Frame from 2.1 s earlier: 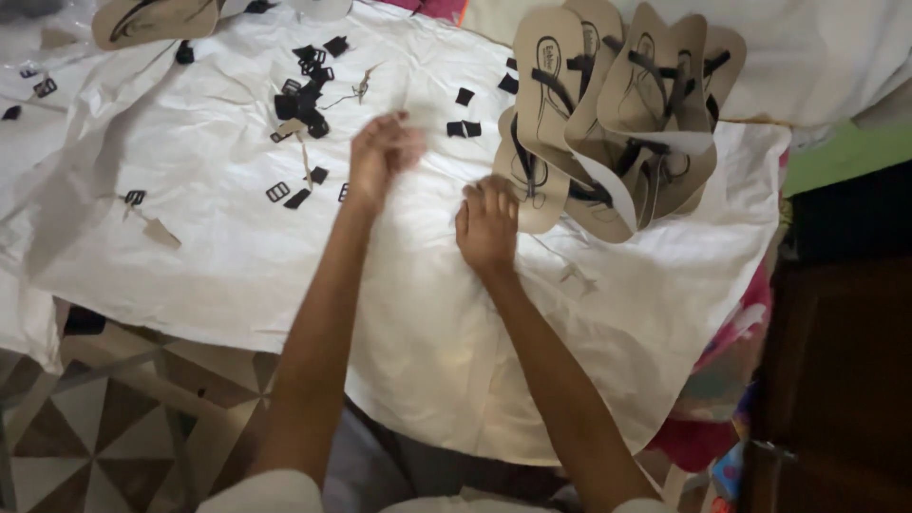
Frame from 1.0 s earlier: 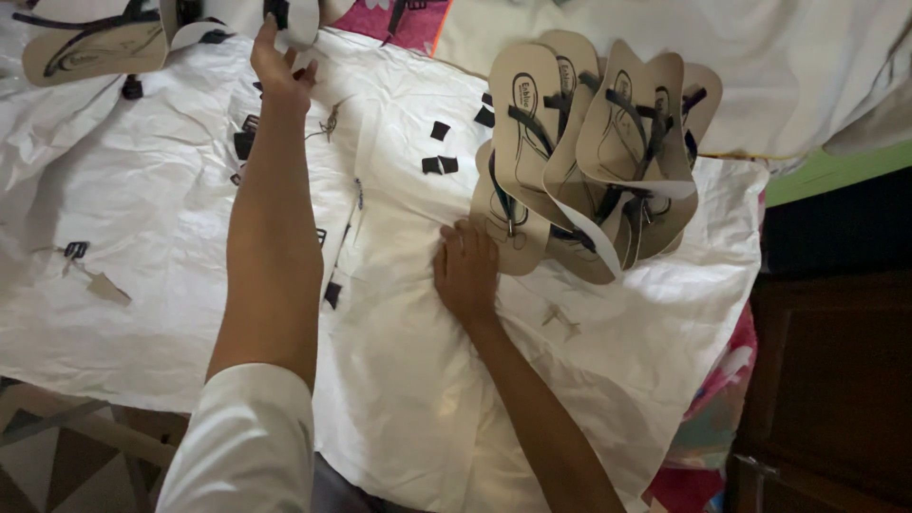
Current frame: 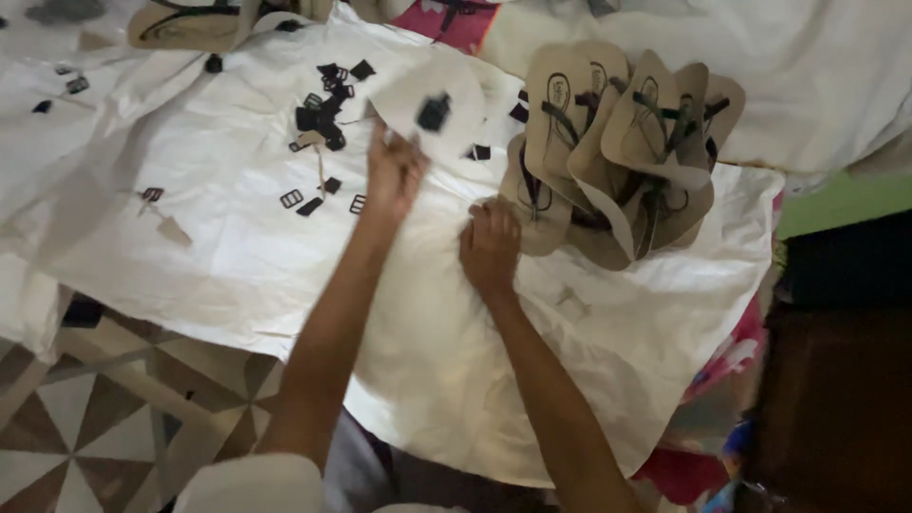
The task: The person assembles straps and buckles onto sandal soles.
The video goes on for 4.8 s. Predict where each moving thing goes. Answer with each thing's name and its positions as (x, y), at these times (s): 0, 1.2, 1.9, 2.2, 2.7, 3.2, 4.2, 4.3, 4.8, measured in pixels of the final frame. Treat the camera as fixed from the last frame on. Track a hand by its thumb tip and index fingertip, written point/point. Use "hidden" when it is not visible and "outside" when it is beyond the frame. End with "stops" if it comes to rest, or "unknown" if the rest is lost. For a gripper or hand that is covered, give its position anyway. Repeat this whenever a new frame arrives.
tan flip-flop sole with black straps: (429, 104) (444, 221) (436, 224) (436, 224) (435, 261) (436, 257) (449, 265) stops
left hand: (413, 156)/(387, 107) (463, 273)/(462, 262) (463, 276)/(461, 262) (454, 253)/(448, 239) (392, 246)/(438, 223) (433, 257)/(439, 244) (448, 253)/(447, 244) (449, 254)/(447, 242) (452, 264)/(452, 253)
right hand: (469, 225)/(473, 208) (468, 270)/(472, 250) (472, 265)/(470, 251) (478, 258)/(490, 233) (444, 314)/(437, 305) (462, 305)/(464, 291) (492, 296)/(498, 286) (477, 311)/(488, 295) (441, 273)/(446, 252)

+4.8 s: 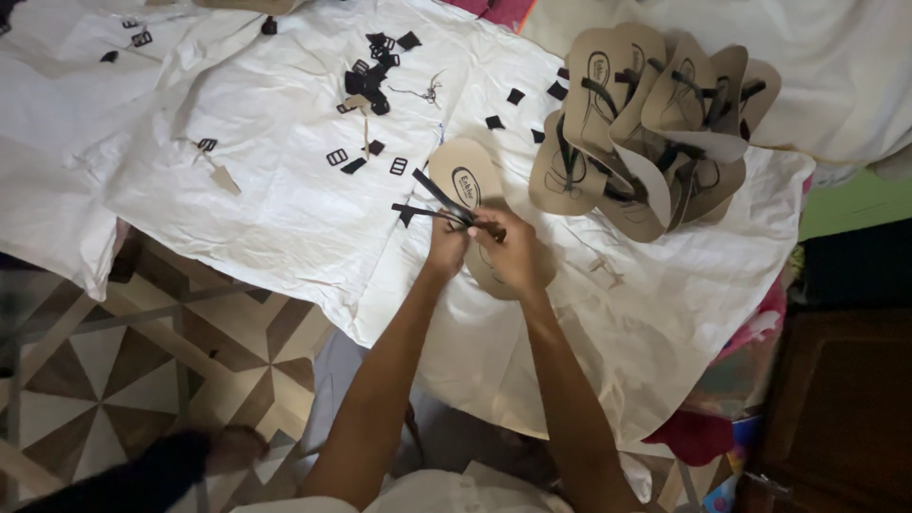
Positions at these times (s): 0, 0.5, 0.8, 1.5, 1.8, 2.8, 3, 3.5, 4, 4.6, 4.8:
left hand: (479, 227)/(480, 216) (478, 218)/(477, 205) (483, 217)/(480, 204) (482, 219)/(480, 205) (482, 219)/(483, 208) (482, 216)/(481, 206) (478, 212)/(480, 205) (474, 209)/(479, 203) (454, 197)/(471, 201) (449, 195)/(468, 200) (459, 199)/(473, 200)
right hand: (471, 229)/(476, 210) (484, 226)/(490, 218) (529, 219)/(522, 192) (537, 223)/(532, 216) (530, 223)/(523, 222) (515, 214)/(518, 212) (511, 227)/(517, 216) (525, 220)/(524, 211) (491, 217)/(497, 211) (478, 231)/(484, 228) (459, 247)/(467, 244)

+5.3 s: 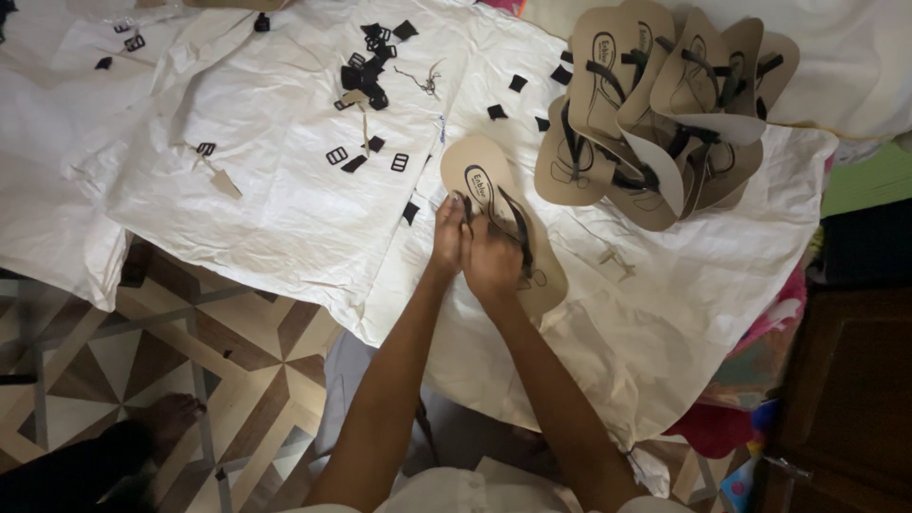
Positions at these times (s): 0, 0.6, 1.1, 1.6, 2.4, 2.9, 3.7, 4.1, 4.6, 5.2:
tan flip-flop sole with black straps: (500, 228) (499, 224) (493, 221) (500, 219) (506, 217) (556, 141) (575, 115) (578, 102) (557, 111) (557, 111)
left hand: (459, 197)/(471, 191) (473, 200)/(475, 188) (474, 206)/(473, 190) (466, 198)/(473, 188) (480, 209)/(468, 186) (535, 91)/(528, 87) (556, 91)/(558, 93) (553, 92)/(549, 94) (490, 37)/(478, 15) (505, 19)/outside
right hand: (463, 226)/(477, 221) (484, 256)/(491, 228) (530, 232)/(533, 216) (560, 206)/(554, 216) (562, 208)/(557, 218) (559, 210)/(561, 220) (567, 212)/(567, 227) (565, 218)/(564, 233) (560, 220)/(560, 232) (557, 218)/(553, 232)

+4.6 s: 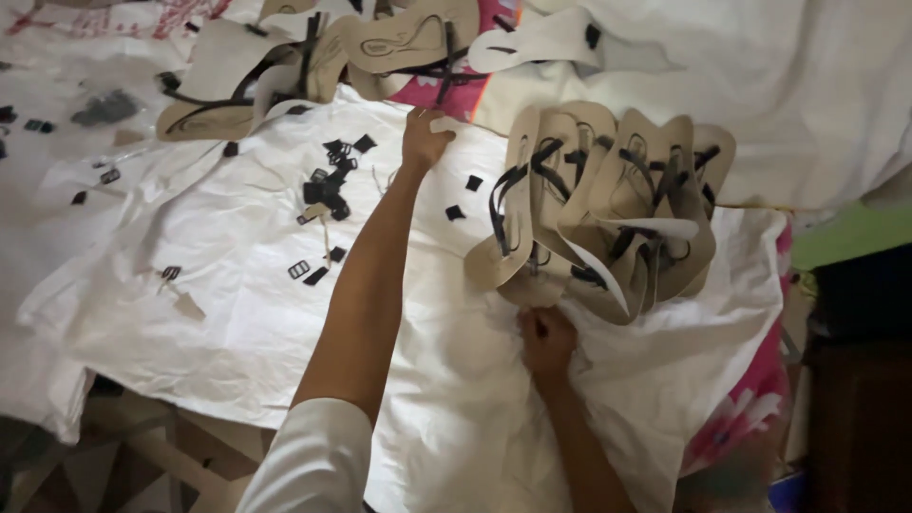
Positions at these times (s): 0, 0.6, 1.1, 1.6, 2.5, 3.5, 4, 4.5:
tan flip-flop sole with black straps: (410, 36) (410, 36) (407, 50) (394, 250) (412, 320) (411, 311) stops
left hand: (453, 135)/(442, 116) (465, 120)/(444, 101) (417, 98)/(407, 91) (367, 136)/(373, 133) (452, 297)/(441, 257) (419, 339)/(423, 332) (447, 324)/(447, 316) (445, 319)/(447, 312)
right hand: (526, 310)/(528, 320) (521, 309)/(519, 322) (521, 308)/(521, 319) (522, 314)/(522, 327) (440, 335)/(446, 331) (458, 326)/(456, 322) (457, 327)/(457, 326) (464, 330)/(458, 324)

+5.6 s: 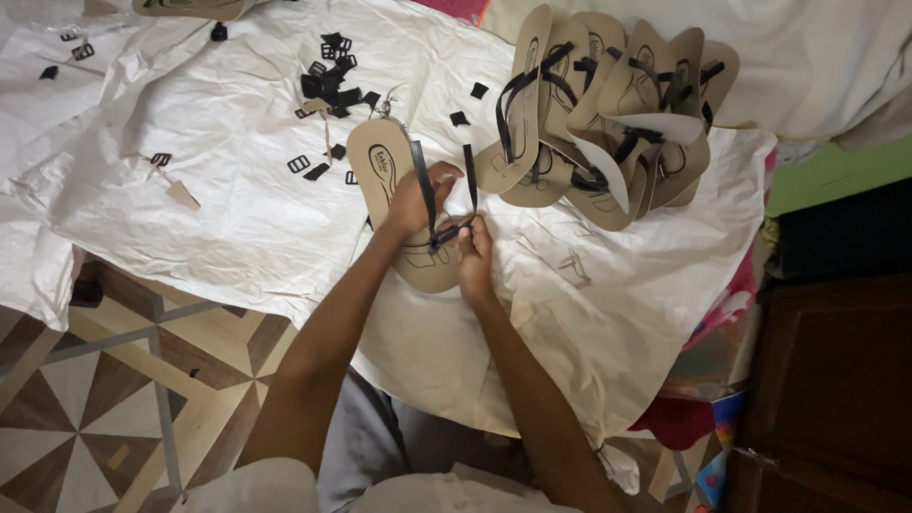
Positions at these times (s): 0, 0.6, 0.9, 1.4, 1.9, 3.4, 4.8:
left hand: (451, 185)/(458, 176) (462, 196)/(473, 186) (460, 183)/(459, 181) (448, 171)/(446, 171) (411, 164)/(416, 165) (426, 241)/(443, 230) (391, 247)/(391, 238)
right hand: (464, 225)/(455, 225) (488, 218)/(473, 224) (478, 220)/(469, 224) (485, 220)/(463, 224) (487, 225)/(460, 230) (485, 220)/(470, 231) (486, 219)/(458, 226)

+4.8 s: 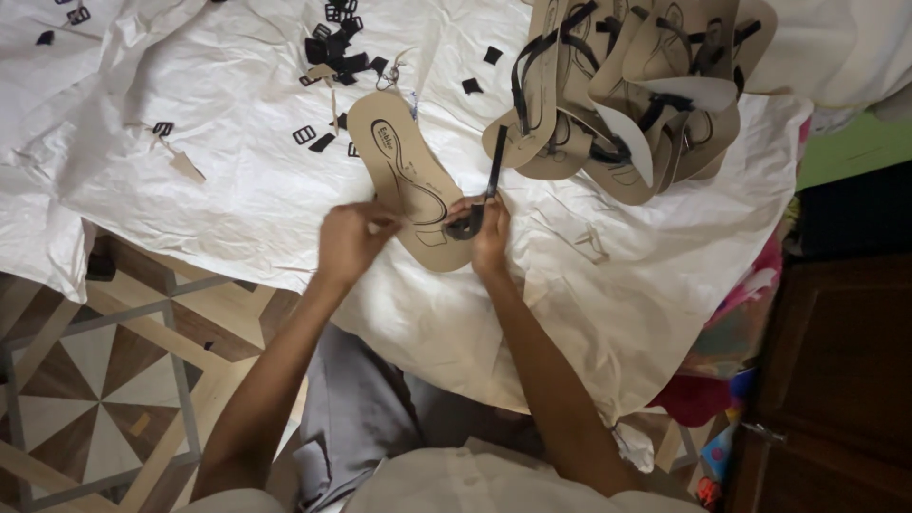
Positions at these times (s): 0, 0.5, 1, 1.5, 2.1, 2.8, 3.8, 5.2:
tan flip-flop sole with black straps: (410, 181) (409, 180) (448, 184) (453, 203) stops
left hand: (397, 226)/(397, 216) (393, 184)/(350, 148) (439, 186)/(437, 166) (453, 183)/(451, 169) (450, 184)/(450, 172) (449, 183)/(448, 171) (443, 178)/(449, 176) (407, 154)/(427, 149)
right hand: (495, 196)/(466, 204) (489, 193)/(473, 202) (462, 193)/(471, 164) (493, 199)/(489, 179) (496, 210)/(491, 186) (481, 203)/(498, 193) (446, 199)/(443, 189) (428, 206)/(435, 207)

